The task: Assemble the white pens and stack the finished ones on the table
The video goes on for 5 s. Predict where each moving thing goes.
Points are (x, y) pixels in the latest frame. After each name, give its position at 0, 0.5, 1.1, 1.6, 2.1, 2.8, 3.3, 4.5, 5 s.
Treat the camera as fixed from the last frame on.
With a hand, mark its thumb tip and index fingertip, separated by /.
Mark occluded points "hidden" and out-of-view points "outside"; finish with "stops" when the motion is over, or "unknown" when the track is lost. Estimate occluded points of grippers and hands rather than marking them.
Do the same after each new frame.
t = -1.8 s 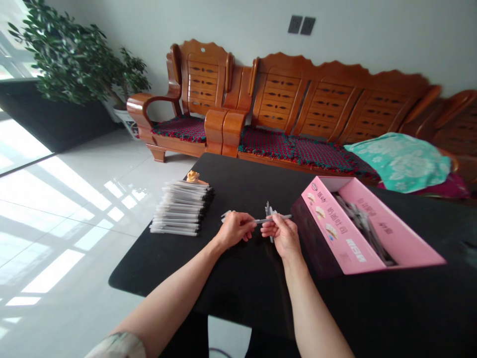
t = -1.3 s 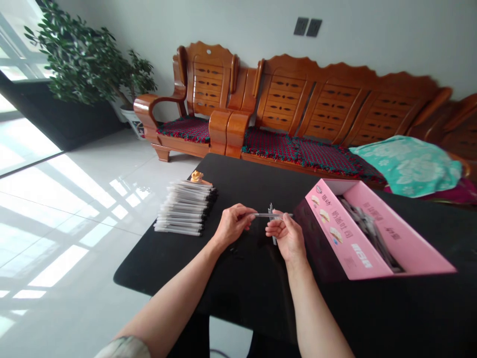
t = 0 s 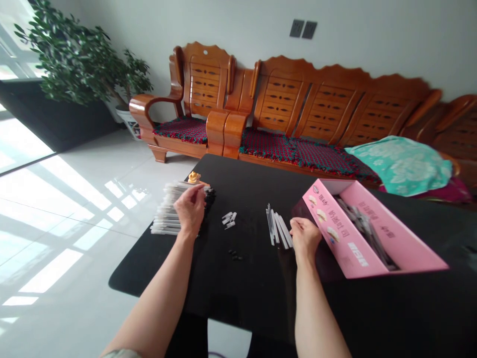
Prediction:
white pen: (287, 231) (291, 221) (290, 217) (293, 216) (293, 216) (291, 217) (287, 217) (298, 216) (286, 217)
thin black pen refill: hidden hidden hidden hidden (264, 225) (256, 219) (259, 216) stops
left hand: (202, 191)/(204, 186) (232, 207)/(234, 207) (244, 263)/(246, 255) (271, 259)/(280, 246) (262, 240)/(263, 236) (250, 228)/(247, 224) (248, 227)/(245, 228) (251, 224)/(251, 226) (256, 225)/(260, 227)
right hand: (292, 220)/(291, 220) (290, 222)/(291, 225) (293, 214)/(292, 217) (294, 216)/(294, 215) (294, 215)/(294, 215) (292, 215)/(292, 215) (288, 215)/(288, 213) (301, 215)/(302, 215) (286, 217)/(287, 216)

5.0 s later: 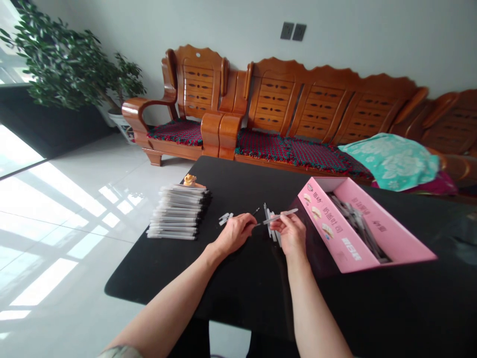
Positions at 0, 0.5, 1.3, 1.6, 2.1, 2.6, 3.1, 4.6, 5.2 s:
white pen: (281, 216) (284, 217) (284, 215) (272, 218) stops
left hand: (252, 225)/(256, 226) (235, 216)/(237, 217) (245, 227)/(243, 226) (248, 220)/(247, 219) (252, 223)/(249, 222) (252, 223)/(248, 223) (253, 223)/(248, 223) (252, 218)/(248, 228) (253, 223)/(249, 223)
right hand: (281, 215)/(282, 215) (288, 216)/(287, 213) (285, 216)/(284, 213) (274, 218)/(274, 214) stops

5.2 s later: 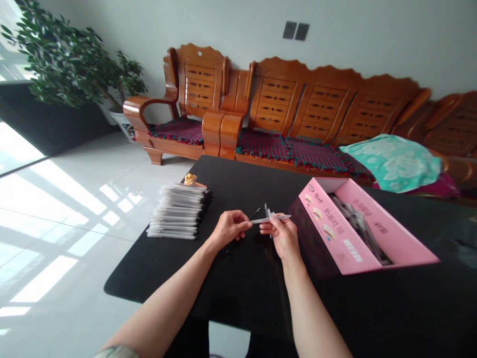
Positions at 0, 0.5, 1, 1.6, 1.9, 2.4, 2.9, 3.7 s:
white pen: (271, 220) (271, 220) (271, 219) (273, 221) (272, 223) (269, 230) (269, 229) (273, 219)
left hand: (254, 223)/(250, 224) (255, 224)/(250, 218) (253, 220)/(250, 220) (225, 201)/(225, 201) (233, 212)/(234, 214) (228, 209)/(230, 209) (232, 217)/(234, 214) (236, 217)/(237, 217)
right hand: (272, 218)/(274, 218) (272, 218)/(275, 218) (272, 218)/(275, 218) (276, 217)/(272, 215) (273, 219)/(269, 215) (269, 224)/(265, 216) (270, 223)/(265, 220) (278, 217)/(271, 216)

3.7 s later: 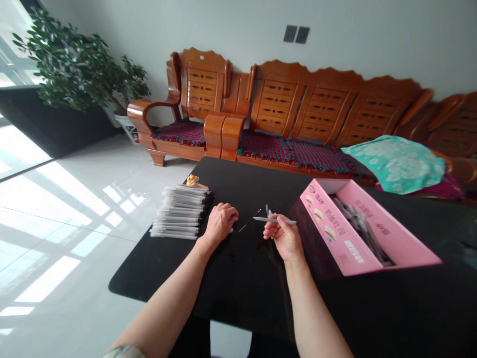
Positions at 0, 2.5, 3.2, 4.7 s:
white pen: (274, 220) (181, 191) hidden hidden
white pen: hidden hidden (282, 230) (291, 215)
left hand: (237, 217)/(238, 218) (161, 190)/(164, 187) (171, 190)/(170, 186) (244, 222)/(244, 224)
right hand: (279, 218)/(272, 217) (284, 216)/(276, 211) (290, 220)/(291, 219) (289, 217)/(291, 213)

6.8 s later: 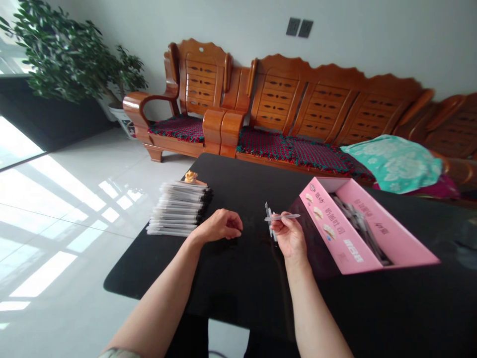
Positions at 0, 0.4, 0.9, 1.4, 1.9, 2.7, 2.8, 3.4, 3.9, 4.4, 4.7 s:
white pen: (282, 217) (278, 219) (274, 220) (273, 220) (273, 220) (273, 220) (273, 219) (272, 220) (272, 219) (271, 220) (279, 220)
left hand: (242, 236)/(241, 232) (252, 227)/(252, 224) (252, 223)/(248, 220) (254, 225)/(250, 222) (254, 224)/(250, 221) (257, 223)/(250, 223) (255, 218)/(251, 223) (252, 216)/(250, 227) (253, 217)/(250, 229) (257, 225)/(251, 230) (233, 202)/(232, 200)
right hand: (282, 218)/(283, 214) (277, 221)/(278, 216) (274, 221)/(275, 217) (272, 221)/(274, 218) (271, 221)/(272, 219) (271, 220)/(272, 219) (271, 220)/(273, 218) (271, 219)/(272, 218) (270, 220)/(272, 218) (270, 220)/(271, 218) (278, 219)/(276, 212)

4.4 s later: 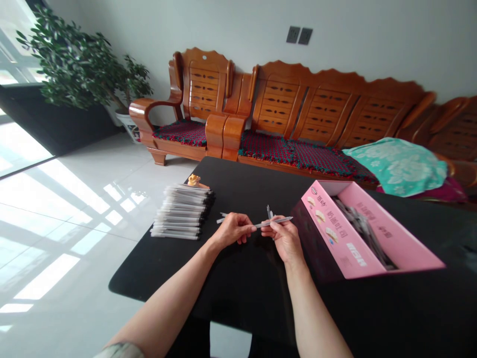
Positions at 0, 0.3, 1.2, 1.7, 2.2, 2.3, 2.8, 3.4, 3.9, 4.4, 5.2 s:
white pen: (273, 223) (281, 223) (279, 221) (277, 223) (272, 223) (272, 223) (271, 225) (274, 225) (258, 209) (186, 190) hidden
translucent pen cap: hidden hidden hidden (239, 211) (245, 218) (246, 220) (252, 226) hidden hidden hidden hidden
left hand: (259, 228)/(253, 233) (235, 205)/(235, 203) (229, 215)/(232, 215) (239, 208)/(240, 205) (248, 218)/(245, 216) (250, 221)/(246, 218) (256, 226)/(254, 231) (263, 229)/(266, 230) (243, 209)/(246, 207) (166, 189)/(172, 188) (165, 192)/(164, 190)
right hand: (272, 223)/(273, 221) (280, 222)/(278, 215) (278, 222)/(275, 217) (276, 223)/(271, 221) (275, 222)/(269, 219) (274, 222)/(268, 219) (271, 223)/(265, 221) (277, 221)/(272, 222) (283, 217)/(275, 212) (302, 217)/(298, 213) (283, 222)/(284, 221)

